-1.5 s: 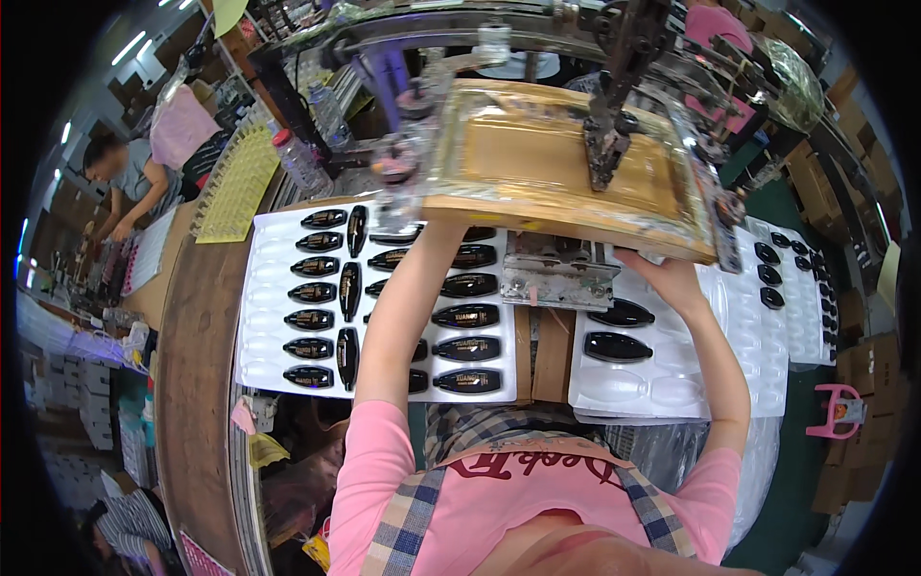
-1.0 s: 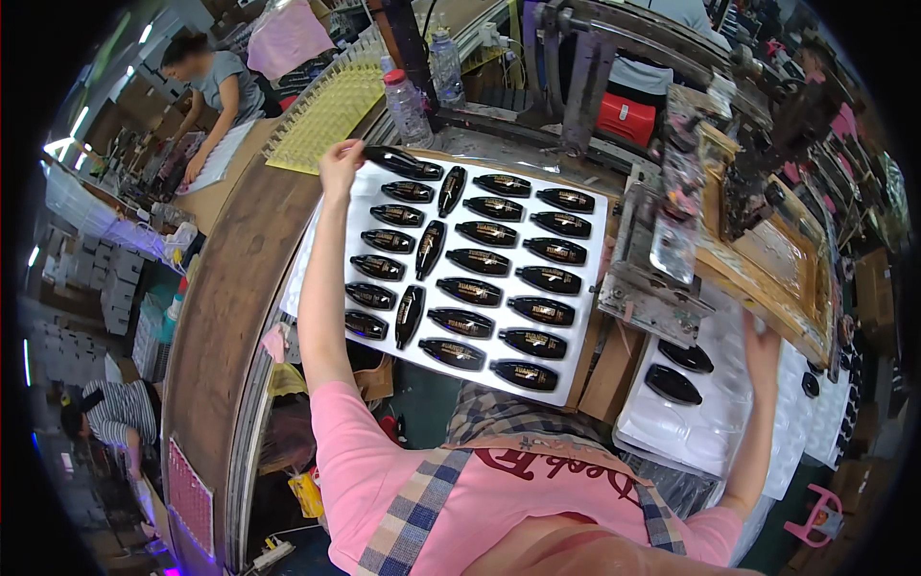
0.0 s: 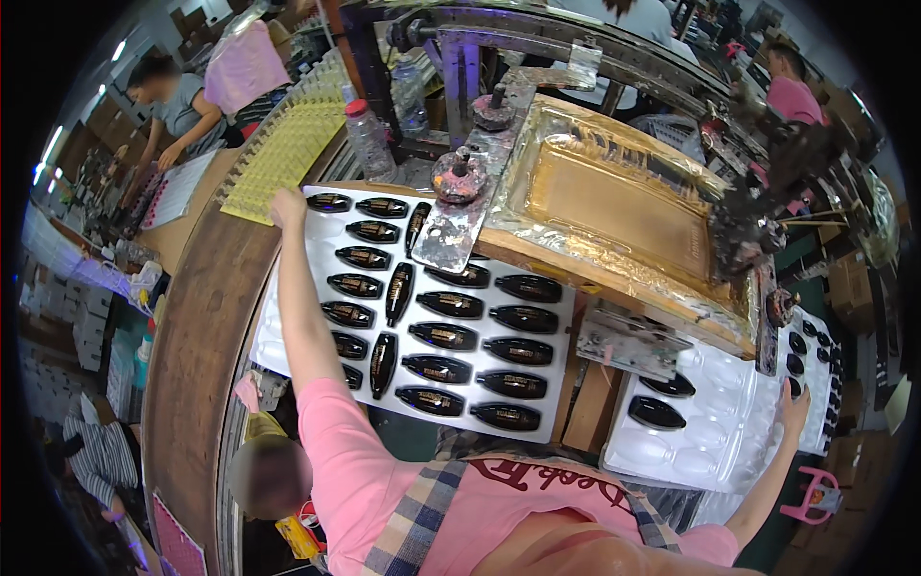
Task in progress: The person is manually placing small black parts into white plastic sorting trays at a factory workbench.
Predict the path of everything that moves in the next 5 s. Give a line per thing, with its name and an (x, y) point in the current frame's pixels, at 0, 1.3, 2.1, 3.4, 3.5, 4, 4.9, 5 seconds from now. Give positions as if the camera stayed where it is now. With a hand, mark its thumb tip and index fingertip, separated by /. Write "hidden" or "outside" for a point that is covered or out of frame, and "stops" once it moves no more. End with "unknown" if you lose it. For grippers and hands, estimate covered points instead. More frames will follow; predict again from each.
black oval plastic part: hidden (335, 204) (318, 227) stops
black oval plastic part: (793, 386) (646, 299) hidden (305, 246) (308, 249) stops
black oval plastic part: (794, 363) hidden (801, 364) hidden hidden (638, 303) (295, 269) (295, 269)
left hand: (297, 187)/(288, 194) (309, 184)/(306, 180) (389, 198)/(392, 184) (279, 236)/(277, 238) (281, 238)/(280, 240) (598, 254)/(602, 233) (271, 249)/(270, 264) (271, 249)/(270, 265)
right hand: (787, 381)/(805, 382) (729, 337)/(736, 319) (799, 360)/(803, 351) (787, 327)/(798, 329) (788, 325)/(801, 327) (760, 335)/(773, 316) (669, 419)/(677, 399) (665, 421)/(675, 399)

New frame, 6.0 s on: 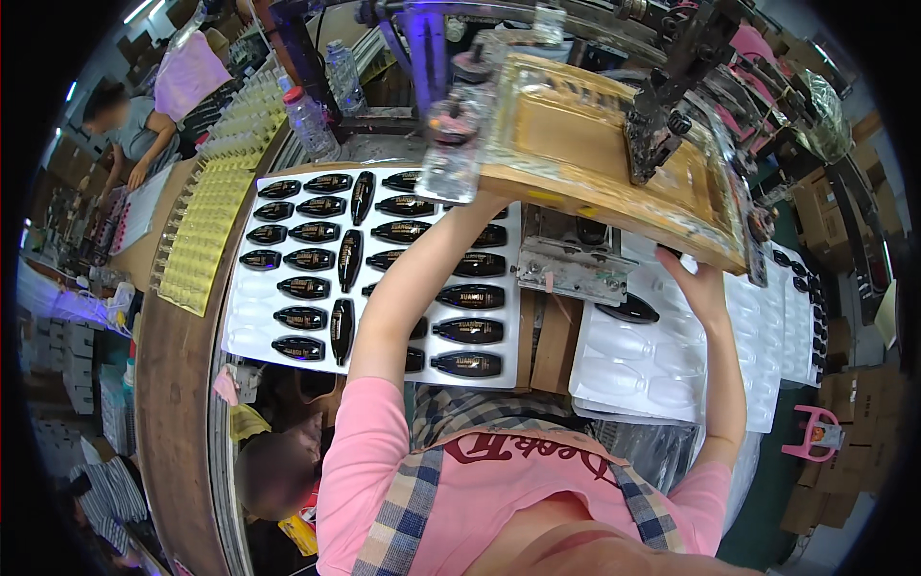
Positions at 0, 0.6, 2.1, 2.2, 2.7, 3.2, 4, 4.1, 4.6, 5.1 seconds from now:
black oval plastic part: (590, 230) (266, 255) (257, 285) stops
black oval plastic part: (671, 252) hidden (376, 220) (306, 248) (256, 309) (257, 303) (253, 313) stops
black oval plastic part: (627, 308) (627, 308) (627, 308) (627, 308) (627, 308) (627, 308) (627, 308) (627, 308) (515, 286) (380, 263)
left hand: (548, 152)/(549, 141) (241, 235)/(235, 234) (336, 191)/(339, 186) (273, 234)/(276, 230) (229, 296)/(231, 307) (233, 292)/(232, 300) (537, 166)/(538, 152) (545, 158)/(545, 144) (532, 116)/(537, 107) (340, 233)/(340, 222)
right hand: (659, 257)/(670, 231) (659, 259)/(668, 241) (625, 262)/(638, 222) (675, 273)/(689, 237) (698, 306)/(694, 284) (711, 337)/(706, 321) (690, 377)/(690, 359) (692, 380)/(692, 363) (679, 367)/(677, 350) (619, 374)/(613, 357)

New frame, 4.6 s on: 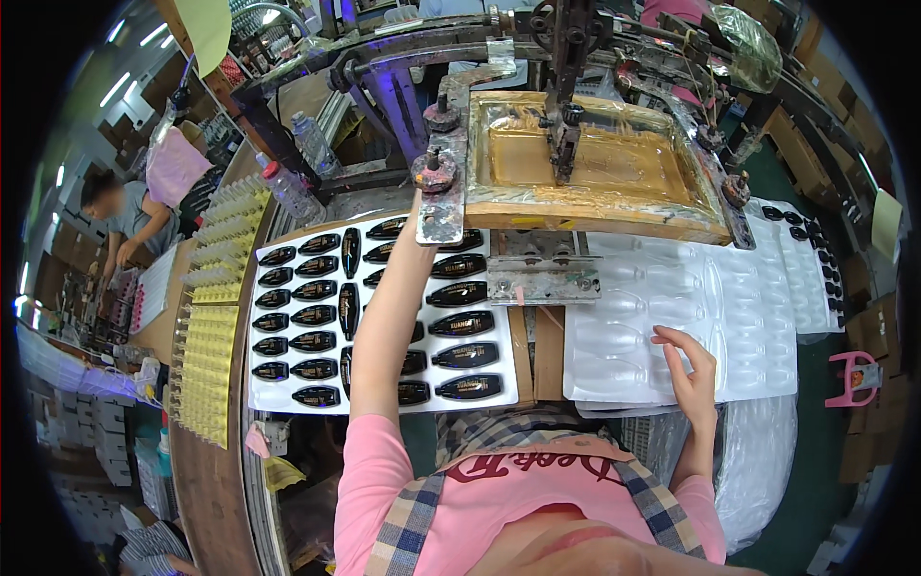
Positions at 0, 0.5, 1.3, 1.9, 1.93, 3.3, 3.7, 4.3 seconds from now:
black oval plastic part: (457, 272) (369, 308) (347, 351) (390, 349) (390, 349) (318, 375) (305, 381) (311, 391)
left hand: (470, 147)/(473, 136) (330, 288)/(328, 278) (303, 348)/(296, 339) (325, 348)/(319, 337) (325, 349)/(319, 338) (280, 386)/(275, 379) (271, 394)/(266, 387) (276, 404)/(271, 398)
right hand: (669, 348)/(664, 331) (602, 366)/(591, 351) (471, 388)/(459, 369) (428, 388)/(429, 346) (429, 387)/(430, 348) (409, 424)/(419, 429) (423, 463)/(444, 465) (439, 482)/(445, 474)

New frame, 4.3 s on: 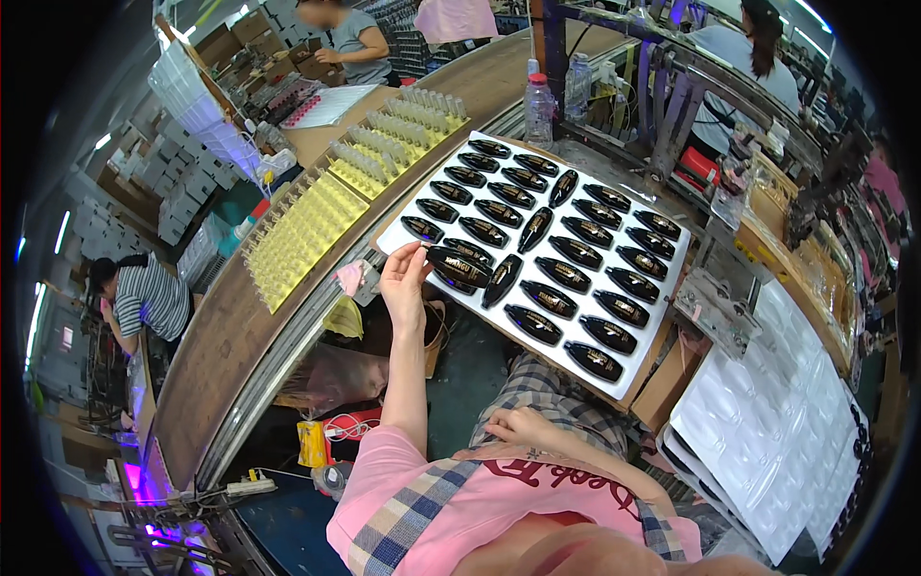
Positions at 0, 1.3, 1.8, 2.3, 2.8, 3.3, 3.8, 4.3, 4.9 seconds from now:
black oval plastic part: (458, 266) (406, 250) stops
yellow peg rack with small clear caps: (299, 238) (299, 238) (299, 238) (299, 238) (299, 238) (299, 238) (299, 238) (299, 238) (263, 278)
yellow peg rack with tall frosted tubes: (394, 140) (394, 140) (394, 140) (394, 140) (394, 140) (394, 140) (371, 172) (372, 179) (359, 194)
left hand: (419, 252)/(417, 244) (385, 238)/(383, 234) (494, 271)/(522, 258) (731, 439)/(760, 420) (671, 369)/(703, 338) (369, 250)/(365, 249) (357, 242)/(353, 240) (344, 260)/(341, 258) (332, 265)/(331, 257)
right hand: (488, 428)/(495, 427) (481, 435)/(485, 438) (480, 435)/(484, 438) (456, 438)/(464, 439) (468, 459)/(473, 455) (460, 470)/(465, 470) (458, 444)/(461, 446) (455, 437)/(458, 441) (455, 434)/(458, 438)

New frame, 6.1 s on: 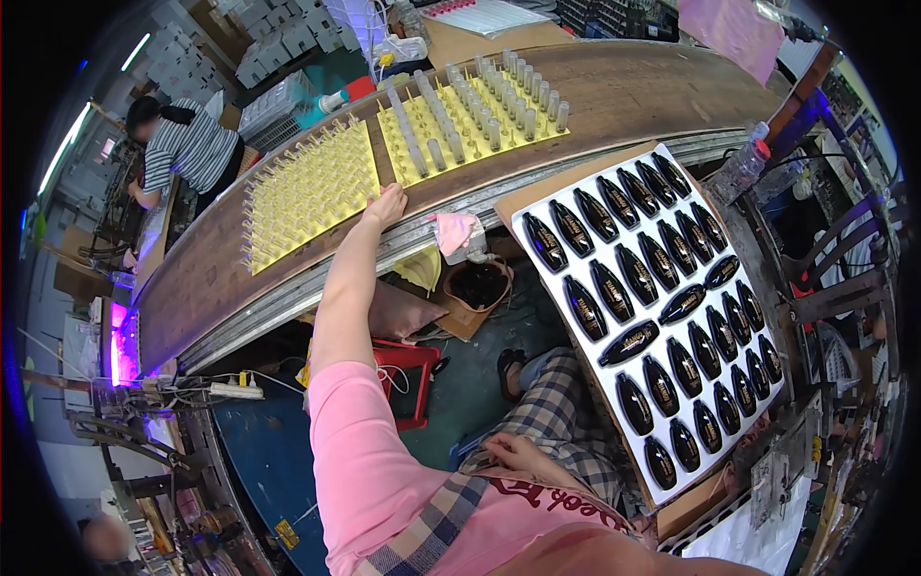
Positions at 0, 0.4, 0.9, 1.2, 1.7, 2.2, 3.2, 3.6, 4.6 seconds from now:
yellow peg rack with small clear caps: (311, 194) (275, 213) (237, 237) (226, 243) stops
yellow peg rack with tall frosted tubes: (471, 122) (471, 122) (471, 122) (471, 122) (471, 122) (452, 127) (405, 138) (402, 146) (349, 182)
left hand: (366, 201)/(384, 197) (337, 225)/(346, 218) (304, 243)/(310, 236) (299, 254)/(299, 244) (302, 238)/(301, 227) (352, 161)/(350, 160) (328, 161)/(326, 160) (321, 164)/(316, 166) (265, 213)/(266, 213)

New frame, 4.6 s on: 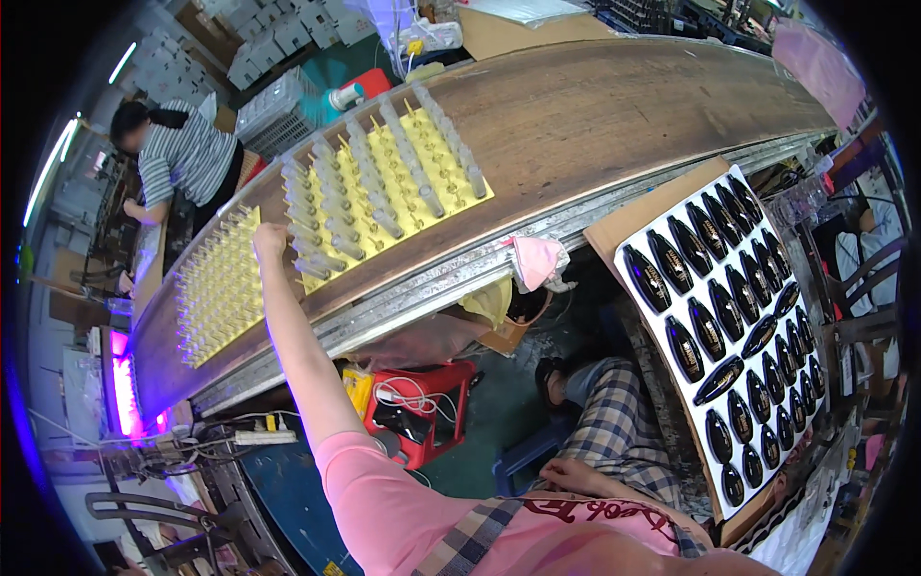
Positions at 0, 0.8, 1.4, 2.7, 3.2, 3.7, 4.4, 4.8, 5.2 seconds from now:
white plastic sorting tray: (754, 340) (754, 340) (754, 340) (754, 340) (754, 340) (751, 334) (737, 326) (723, 302) (671, 244)
yellow peg rack with tall frosted tubes: (378, 192) (366, 196) (352, 203) (303, 229) (309, 239) stops
left hand: (285, 232)/(285, 232) (437, 204)/(425, 178) (421, 210)/(407, 183) (380, 230)/(366, 208) (452, 238)/(449, 209) (586, 233)/(594, 229) (593, 228)/(603, 226) (561, 212)/(575, 214) (469, 205)/(481, 199)
right hand: (542, 474)/(546, 475) (543, 476)/(544, 475) (544, 477)/(545, 474) (548, 477)/(549, 474) (549, 481)/(547, 481) (698, 505)/(692, 492) (722, 506)/(724, 493) (722, 487)/(723, 473) (727, 418)/(724, 403)

